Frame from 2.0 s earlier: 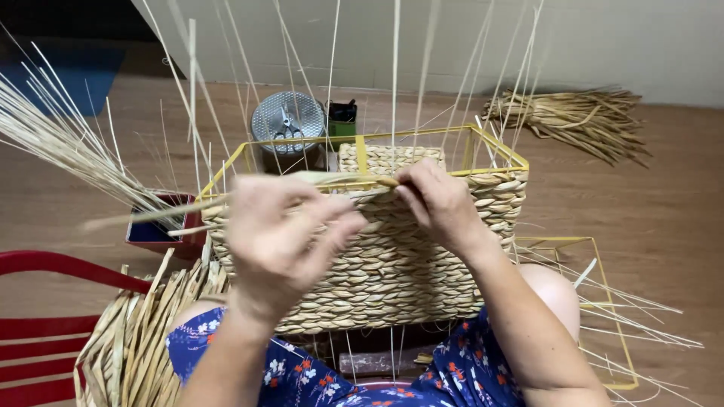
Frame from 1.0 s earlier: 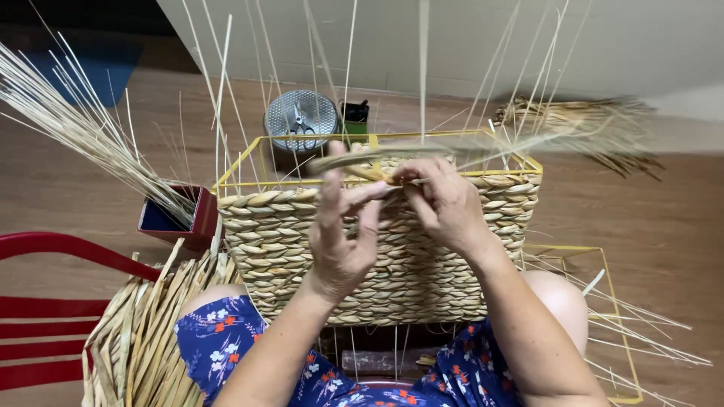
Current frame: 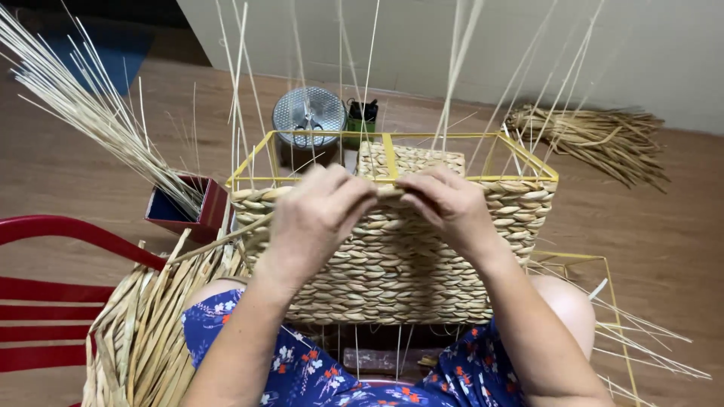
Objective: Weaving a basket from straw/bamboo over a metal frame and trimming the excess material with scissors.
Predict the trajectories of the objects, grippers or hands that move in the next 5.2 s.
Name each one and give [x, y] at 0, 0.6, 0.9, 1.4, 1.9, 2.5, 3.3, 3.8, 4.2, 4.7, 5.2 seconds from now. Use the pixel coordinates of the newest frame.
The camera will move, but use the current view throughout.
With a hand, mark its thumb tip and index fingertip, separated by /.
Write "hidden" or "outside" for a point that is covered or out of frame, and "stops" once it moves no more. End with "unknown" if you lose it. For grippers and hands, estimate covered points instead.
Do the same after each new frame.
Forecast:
woven straw basket on a yellow metal frame: [391, 237] [392, 232] [387, 228] [378, 230] [375, 232] [379, 231] [383, 231] [388, 232] [388, 232] [384, 231] [377, 228]
long flat straw strand: hidden hidden hidden [250, 272] [254, 275] [261, 273] [275, 273] stops
short flat straw strand: [255, 226] [371, 163] [353, 197] [441, 248] [422, 254] [370, 238] hidden hidden hidden hidden [328, 197]
left hand: [376, 204]/[372, 192] [402, 218]/[395, 203] [394, 189]/[396, 174] [399, 201]/[402, 186] [399, 203]/[404, 187] [404, 202]/[398, 189] [395, 197]/[393, 180] [376, 198]/[385, 180] [379, 201]/[384, 186] [360, 186]/[357, 182] [353, 211]/[331, 159]
right hand: [408, 196]/[406, 175] [414, 190]/[412, 176] [412, 195]/[411, 178] [415, 173]/[406, 171] [417, 173]/[412, 178] [423, 175]/[412, 179] [420, 174]/[409, 175] [428, 160]/[415, 162] [423, 164]/[410, 164] [411, 172]/[403, 168] [463, 102]/[462, 95]

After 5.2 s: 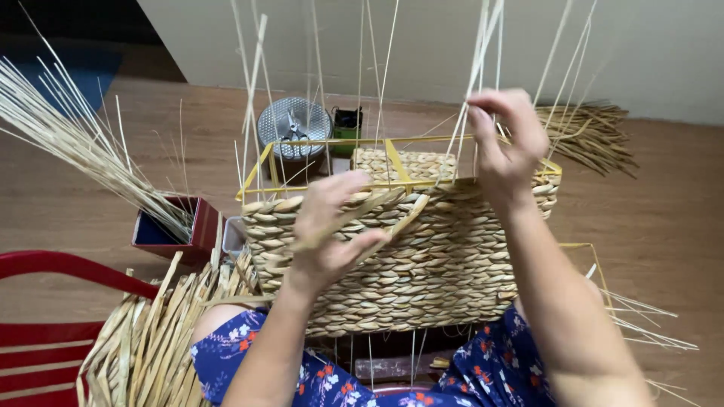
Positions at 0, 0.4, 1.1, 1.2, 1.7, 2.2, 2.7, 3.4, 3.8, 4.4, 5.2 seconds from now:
woven straw basket on a yellow metal frame: [394, 244] [396, 240] [392, 242] [391, 240] [394, 241] [390, 243] [398, 237] [404, 243] [410, 248] [424, 243] [436, 239]
long flat straw strand: [379, 243] [379, 243] [379, 243] [379, 243] [379, 243] [303, 278] [217, 182] [141, 202] [237, 250] [286, 237] [286, 237]
short flat straw strand: [345, 217] [326, 211] [283, 237] [283, 237] [283, 237] [283, 237] hidden hidden [357, 225] [363, 231] [363, 231]
left hand: [373, 230]/[346, 176] [358, 189]/[361, 185] outside outside/[355, 394] outside [417, 283]/[405, 208] [377, 198]/[361, 181] [390, 203]/[388, 176] [338, 209]/[332, 198] [182, 279]/[183, 275] [234, 270]/[222, 273]
right hand: [473, 109]/[471, 103] [429, 183]/[448, 165] [409, 184]/[429, 173] [410, 185]/[429, 173] [412, 183]/[431, 171] [440, 180]/[440, 162] [403, 182]/[404, 172] [402, 178]/[396, 169] [410, 185]/[410, 171] unknown

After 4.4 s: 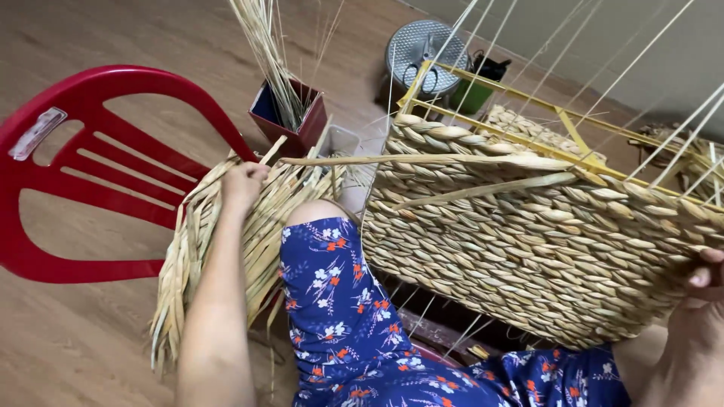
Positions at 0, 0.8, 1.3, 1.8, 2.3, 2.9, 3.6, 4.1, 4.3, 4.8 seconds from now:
woven straw basket on a yellow metal frame: [532, 233] [529, 235] [531, 232] [529, 231] [526, 231] [547, 226] [543, 216] [544, 216] [548, 218] [557, 221]
long flat straw strand: [424, 161] [424, 161] [424, 161] [424, 161] [424, 161] [424, 161] [404, 159] [404, 150] [407, 155] [490, 160]
short flat straw strand: [481, 191] [481, 191] [481, 191] [481, 191] [481, 191] [481, 191] [521, 179] [519, 181] hidden hidden
long straw strand with a brown tapered tail: hidden hidden hidden hidden [261, 167] [355, 154] [374, 157] [374, 145] [380, 148] [370, 148]
left hand: [265, 170]/[267, 168] [310, 182]/[297, 181] [297, 173]/[293, 173] [289, 160]/[288, 163] [265, 162]/[264, 163] [470, 228]/[469, 208] [548, 163]/[551, 151] [552, 163]/[550, 153] [546, 179]/[557, 158] [512, 154]/[517, 134]

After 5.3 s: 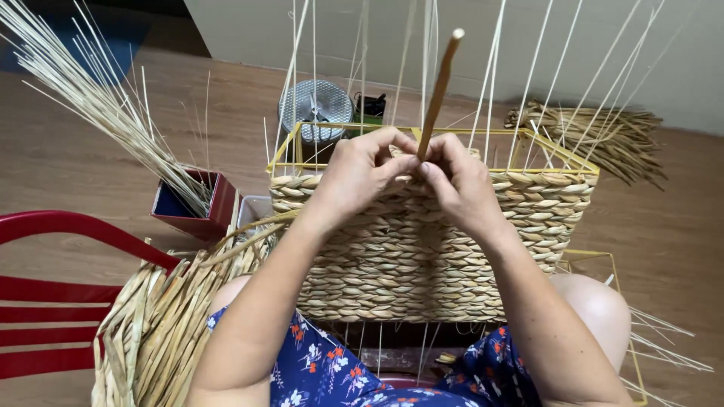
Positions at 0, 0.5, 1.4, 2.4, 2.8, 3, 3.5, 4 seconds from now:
long flat straw strand: [439, 93] [372, 205] [244, 250] [364, 180] [223, 229] [196, 173] [302, 80] [213, 168]
long straw strand with a brown tapered tail: [271, 222] [265, 241] [285, 162] [249, 206] [244, 206] [249, 209] [261, 218] [256, 238]
left hand: [410, 163]/[411, 144] [366, 189]/[365, 177] [373, 181]/[370, 174] [354, 192]/[344, 179] [348, 198]/[343, 180] [330, 195]/[321, 188] [361, 195]/[358, 180] [356, 198]/[356, 188]
right hand: [424, 165]/[425, 157] [403, 183]/[403, 174] [389, 175]/[392, 164] [387, 169]/[391, 162] [383, 184]/[380, 170] [363, 185]/[363, 173] [374, 179]/[372, 168] [368, 169]/[369, 160]

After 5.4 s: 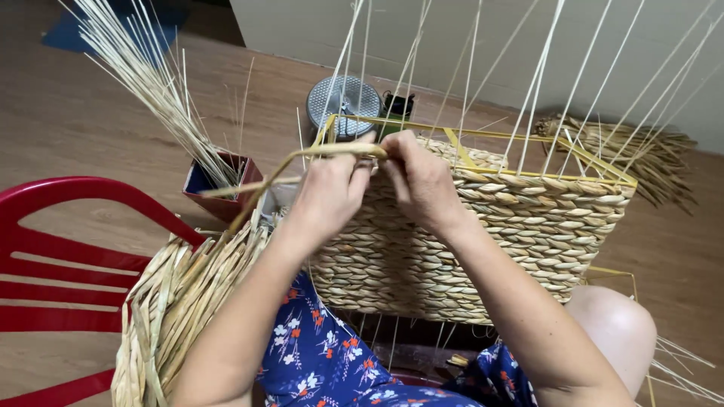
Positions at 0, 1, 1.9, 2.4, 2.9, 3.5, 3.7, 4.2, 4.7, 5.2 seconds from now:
long flat straw strand: [266, 184] [338, 187] [210, 186] [259, 95] [272, 184] [242, 132] [238, 132] [245, 127] [245, 167] [244, 180]
long straw strand with a brown tapered tail: [288, 158] [221, 228] [188, 226] [230, 171] [534, 92] [263, 196] [254, 236] [239, 265] [334, 194] [192, 219]
left hand: [369, 166]/[369, 159] [314, 182]/[315, 169] [333, 173]/[326, 165] [353, 151]/[360, 140] [294, 198]/[299, 158] [207, 233]/[217, 160] [365, 279]/[322, 224] [293, 246]/[252, 227] [331, 180]/[322, 163] [309, 185]/[293, 171]
right hand: [386, 160]/[389, 148] [376, 164]/[378, 155] [357, 169]/[358, 156] [371, 161]/[371, 149] [355, 158]/[351, 149] [348, 163]/[353, 155] [346, 167]/[350, 158] [347, 165]/[349, 158] [355, 157]/[358, 149] [336, 182]/[333, 165]

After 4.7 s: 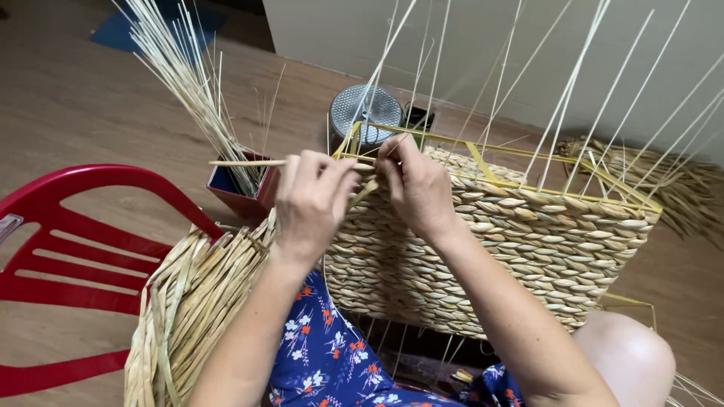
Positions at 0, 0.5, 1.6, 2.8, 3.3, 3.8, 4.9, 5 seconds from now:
woven straw basket on a yellow metal frame: [480, 242] [477, 246] [483, 243] [483, 246] [487, 249] [488, 246] [493, 250] [495, 251]
long flat straw strand: [277, 163] [276, 174] [256, 213] [305, 113] [322, 86] [311, 129] [341, 150] [335, 168]
long straw strand with a brown tapered tail: [360, 194] [226, 208] [278, 102] hidden [351, 192] [355, 188] stops
left hand: [358, 180]/[351, 164] [337, 183]/[324, 169] [343, 167]/[326, 149] [355, 190]/[346, 180] [347, 158]/[349, 153] [350, 162]/[264, 144] [368, 155]/[382, 154] [368, 160]/[381, 151]
right hand: [383, 160]/[386, 152] [363, 183]/[362, 166] [365, 165]/[371, 153] [363, 161]/[365, 152] [367, 160]/[376, 142] [370, 171]/[364, 156] [359, 171]/[351, 138] [362, 172]/[356, 161]

